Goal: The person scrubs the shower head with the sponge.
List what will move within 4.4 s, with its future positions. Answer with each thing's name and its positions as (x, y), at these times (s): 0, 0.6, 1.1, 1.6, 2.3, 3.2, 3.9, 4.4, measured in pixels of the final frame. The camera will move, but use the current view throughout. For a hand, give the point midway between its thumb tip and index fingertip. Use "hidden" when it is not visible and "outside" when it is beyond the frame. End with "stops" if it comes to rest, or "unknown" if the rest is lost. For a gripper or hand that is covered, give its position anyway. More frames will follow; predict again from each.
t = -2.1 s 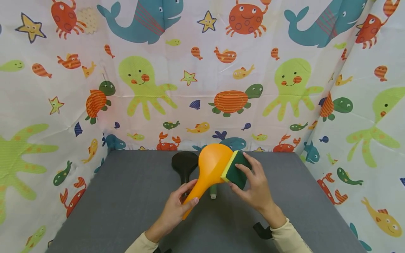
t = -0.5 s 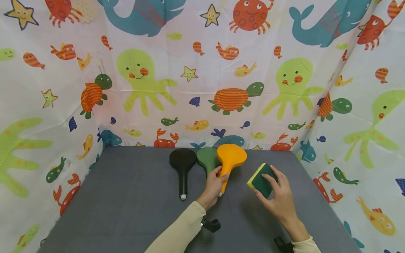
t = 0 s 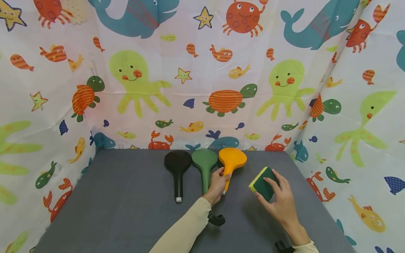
orange shower head: (230, 164) (231, 166) (231, 165) (240, 156) stops
green and yellow sponge: (264, 183) (265, 185) (263, 185) (261, 183) (249, 166) (230, 168) (229, 170) (231, 172)
left hand: (229, 169) (231, 169) (232, 173) (231, 175) (220, 176) (205, 177) (209, 177) (206, 180)
right hand: (261, 186) (262, 187) (261, 187) (258, 185) (247, 170) (227, 168) (227, 171) (229, 173)

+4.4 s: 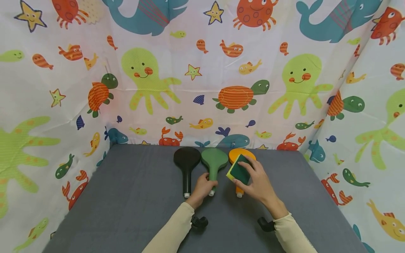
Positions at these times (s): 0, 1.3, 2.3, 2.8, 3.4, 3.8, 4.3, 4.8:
green shower head: (214, 164) (213, 160) (209, 165) (208, 167) (207, 170) (204, 174) stops
green and yellow sponge: (240, 171) (237, 170) (226, 174) (229, 171) (226, 179) (227, 179) (224, 182) (229, 178)
left hand: (215, 177) (211, 176) (205, 186) (202, 189) (198, 194) (195, 197) stops
right hand: (237, 171) (235, 172) (223, 177) (227, 175) (224, 184) (224, 185) (221, 188) (226, 182)

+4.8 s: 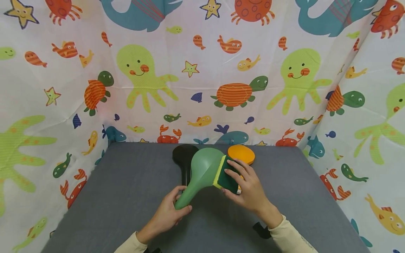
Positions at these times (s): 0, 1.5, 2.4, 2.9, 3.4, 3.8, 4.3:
green shower head: (202, 173) (206, 178) stops
green and yellow sponge: (227, 175) (232, 171) (231, 168) (223, 173) (227, 166) (220, 171) (224, 166)
right hand: (224, 180) (231, 176) (228, 171) (220, 177) (224, 169) (218, 175) (222, 169)

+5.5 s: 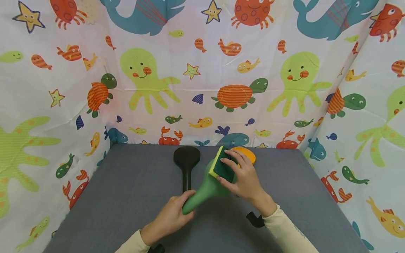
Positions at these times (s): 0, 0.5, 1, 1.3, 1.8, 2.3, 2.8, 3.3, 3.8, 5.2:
green shower head: (209, 186) (208, 188) (205, 172) (204, 168) (202, 165) (200, 167) (200, 166) (199, 166) (200, 168) (203, 172)
green and yellow sponge: (222, 164) (218, 169) (214, 175) (219, 171) (224, 166) (219, 169) (227, 165) (222, 171) (232, 168) (239, 169)
left hand: (197, 200) (198, 201) (200, 196) (199, 192) (196, 188) (195, 188) (194, 189) (193, 188) (192, 189) (190, 194)
right hand: (220, 168) (216, 173) (212, 180) (217, 176) (222, 170) (219, 174) (226, 168) (223, 175) (233, 169) (240, 172)

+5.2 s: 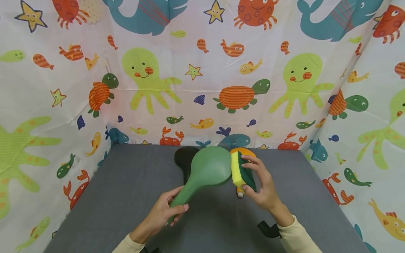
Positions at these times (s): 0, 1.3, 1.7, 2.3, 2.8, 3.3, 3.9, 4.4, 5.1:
green shower head: (205, 174) (212, 184) (213, 184) (213, 184) (208, 175) (206, 167) (210, 155) (205, 150) (205, 151)
green and yellow sponge: (242, 171) (246, 169) (243, 169) (238, 171) (224, 174) (217, 177) (211, 181) (206, 189) (212, 187)
left hand: (192, 195) (194, 204) (193, 204) (194, 204) (198, 200) (199, 193) (197, 175) (197, 169) (200, 171)
right hand: (243, 174) (246, 169) (243, 169) (237, 172) (222, 180) (216, 183) (210, 188) (205, 197) (209, 195)

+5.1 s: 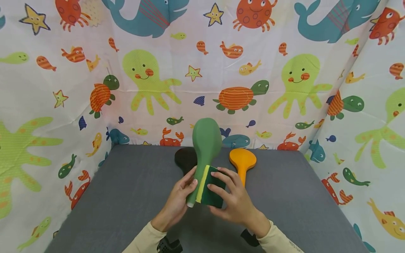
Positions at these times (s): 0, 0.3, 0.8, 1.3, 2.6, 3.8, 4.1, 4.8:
green shower head: (205, 151) (205, 151) (205, 152) (207, 154) (205, 155) (206, 156) (209, 157) (210, 160)
green and yellow sponge: (211, 186) (211, 185) (210, 190) (214, 185) (210, 192) (210, 193) (214, 185) (222, 179)
left hand: (200, 171) (200, 171) (200, 173) (202, 177) (201, 176) (202, 178) (203, 180) (203, 184)
right hand: (209, 194) (209, 192) (208, 198) (212, 191) (208, 200) (208, 200) (212, 192) (221, 185)

